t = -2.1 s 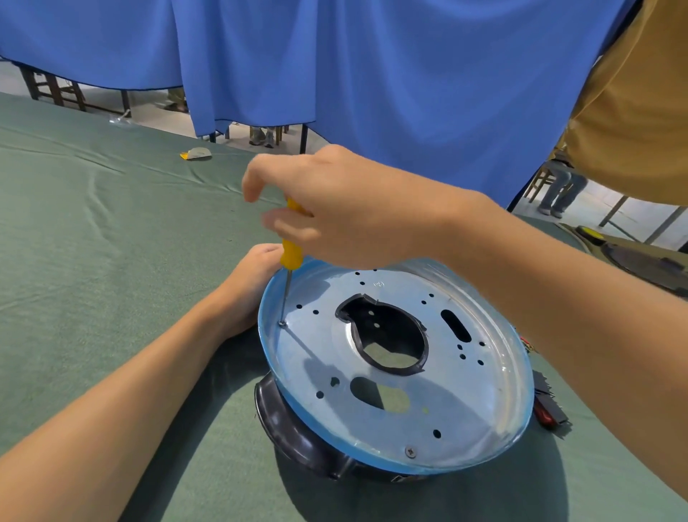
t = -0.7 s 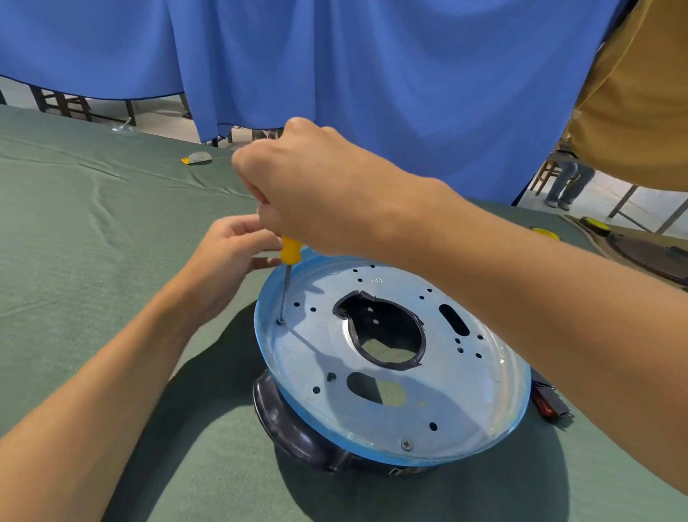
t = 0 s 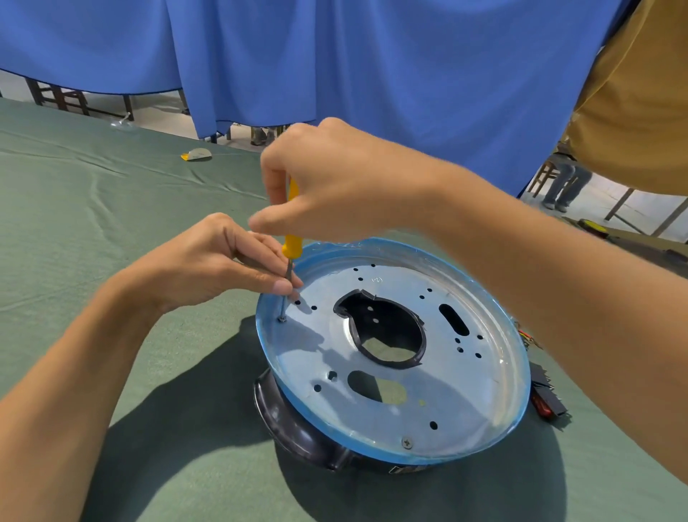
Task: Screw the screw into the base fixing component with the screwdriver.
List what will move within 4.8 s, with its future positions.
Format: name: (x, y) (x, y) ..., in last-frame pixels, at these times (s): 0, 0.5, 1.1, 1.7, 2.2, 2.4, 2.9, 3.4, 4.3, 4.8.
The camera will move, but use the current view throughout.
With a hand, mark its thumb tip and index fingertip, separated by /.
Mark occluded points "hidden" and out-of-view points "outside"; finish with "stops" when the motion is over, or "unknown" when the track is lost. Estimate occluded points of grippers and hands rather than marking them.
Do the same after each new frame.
left hand: (289, 294)/(303, 284) (290, 293)/(303, 291) (290, 300)/(309, 302) (294, 295)/(312, 300) (296, 301)/(314, 295) (296, 297)/(314, 299) (297, 300)/(317, 295) (293, 294)/(307, 292) (294, 298)/(314, 299) (296, 293)/(311, 287)
right hand: (252, 219)/(286, 212) (243, 211)/(289, 192) (254, 213)/(286, 204) (275, 238)/(281, 235) (258, 220)/(277, 218) (253, 227)/(273, 216) (259, 222)/(275, 217) (252, 214)/(288, 213) (261, 236)/(263, 225) (263, 222)/(284, 216)

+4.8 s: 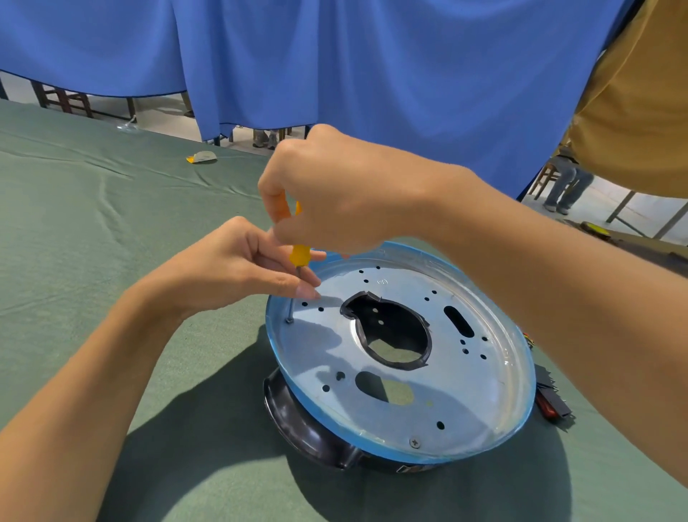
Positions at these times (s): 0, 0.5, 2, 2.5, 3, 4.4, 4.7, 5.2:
yellow-handled screwdriver: (300, 257) (299, 253) (304, 252) (304, 262) (327, 273) (327, 259) (358, 226) (377, 230)
round blue metal plate with black base: (400, 356) (400, 356) (400, 356) (402, 356) (403, 356) (410, 356) (421, 346) (421, 341)
small metal screw: (289, 321) (290, 320) (284, 318) (282, 318) (284, 319) (308, 309) (312, 299) (317, 293)
left hand: (305, 294)/(319, 289) (303, 290)/(317, 290) (289, 269)/(321, 251) (307, 259)/(333, 276) (311, 256)/(299, 320) (316, 291)/(324, 308) (324, 291)/(320, 299) (328, 270)/(310, 303)
right hand: (273, 225)/(295, 220) (263, 221)/(291, 218) (257, 219)/(325, 222) (275, 255)/(290, 255) (314, 267)/(348, 263) (326, 255)/(310, 267) (351, 228)/(364, 232) (363, 200)/(387, 219)

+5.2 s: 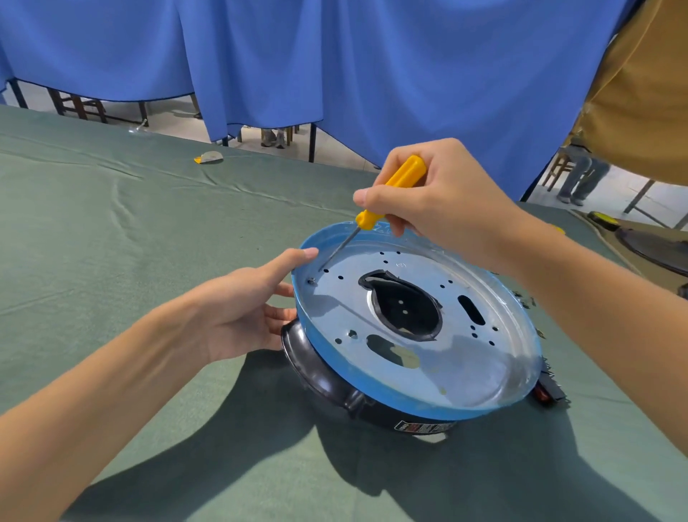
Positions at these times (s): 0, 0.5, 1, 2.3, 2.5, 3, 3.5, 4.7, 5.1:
yellow-handled screwdriver: (367, 220) (359, 220) (345, 220) (335, 219) (332, 225) (334, 221) (330, 208) (320, 218) (325, 223)
left hand: (322, 259)/(310, 293) (314, 244)/(311, 289) (309, 252)/(329, 273) (310, 255)/(324, 273) (304, 255)/(322, 274) stops
right hand: (353, 192)/(377, 210) (345, 193)/(365, 208) (333, 204)/(359, 211) (316, 192)/(318, 180) (293, 202)/(324, 190) (319, 181)/(353, 175) (317, 229)/(327, 215) (280, 182)/(323, 176) (286, 199)/(322, 191)

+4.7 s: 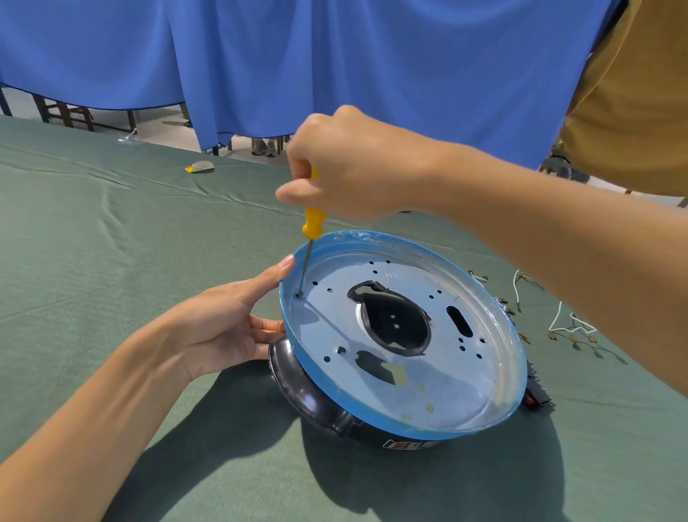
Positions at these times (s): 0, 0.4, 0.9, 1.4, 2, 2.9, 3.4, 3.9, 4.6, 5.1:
right hand: (274, 195)/(316, 190) (280, 211)/(315, 204) (297, 224)/(285, 191) (277, 215)/(309, 205) (269, 205)/(302, 187) (278, 213)/(299, 188) (268, 196)/(292, 173) (295, 209)/(296, 185) (266, 204)/(297, 179) (305, 221)/(282, 189)

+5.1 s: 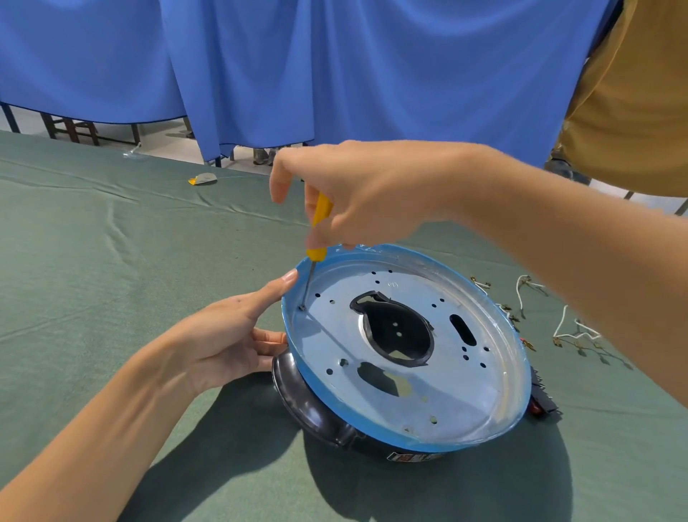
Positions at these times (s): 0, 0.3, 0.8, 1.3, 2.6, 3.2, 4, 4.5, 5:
yellow-handled screwdriver: (316, 253) (318, 258) (315, 253) (314, 261) (316, 267) (307, 269) (318, 272) (313, 276) (309, 269)
small metal screw: (302, 309) (301, 308) (301, 309) (304, 324) stops
left hand: (299, 282)/(317, 297) (299, 281)/(318, 297) (299, 280)/(317, 296) (305, 303)/(310, 316) (318, 291)/(328, 307) (319, 287)/(321, 301) (323, 288)/(327, 287) (318, 286)/(329, 297) (311, 282)/(330, 303)
right hand: (306, 234)/(283, 203) (289, 248)/(289, 217) (304, 230)/(295, 209) (279, 235)/(308, 229) (287, 243)/(304, 234) (290, 227)/(307, 238) (304, 250)/(331, 261) (294, 264)/(323, 270) (297, 266)/(307, 266)

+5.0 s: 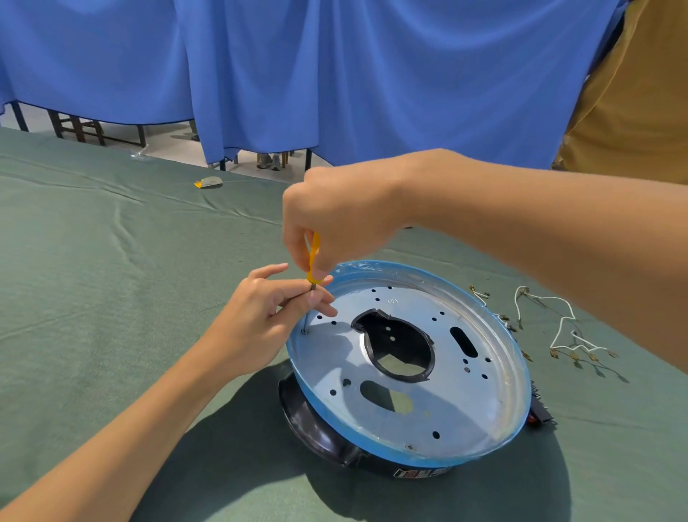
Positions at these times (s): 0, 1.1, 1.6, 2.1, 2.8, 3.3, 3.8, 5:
yellow-handled screwdriver: (314, 274) (312, 274) (315, 276) (320, 273) (315, 277) (317, 279) (313, 289) (308, 284)
left hand: (315, 287)/(332, 308) (319, 292)/(334, 301) (332, 304)/(335, 300) (318, 300)/(324, 306) (321, 303)/(329, 309) (327, 296)/(328, 306) (331, 303)/(337, 301) (316, 298)/(333, 309)
right hand: (303, 271)/(312, 271) (298, 245)/(314, 252) (291, 240)/(336, 245) (294, 237)/(337, 241) (286, 238)/(337, 252) (291, 269)/(317, 259) (320, 266)/(328, 278) (291, 272)/(309, 270)

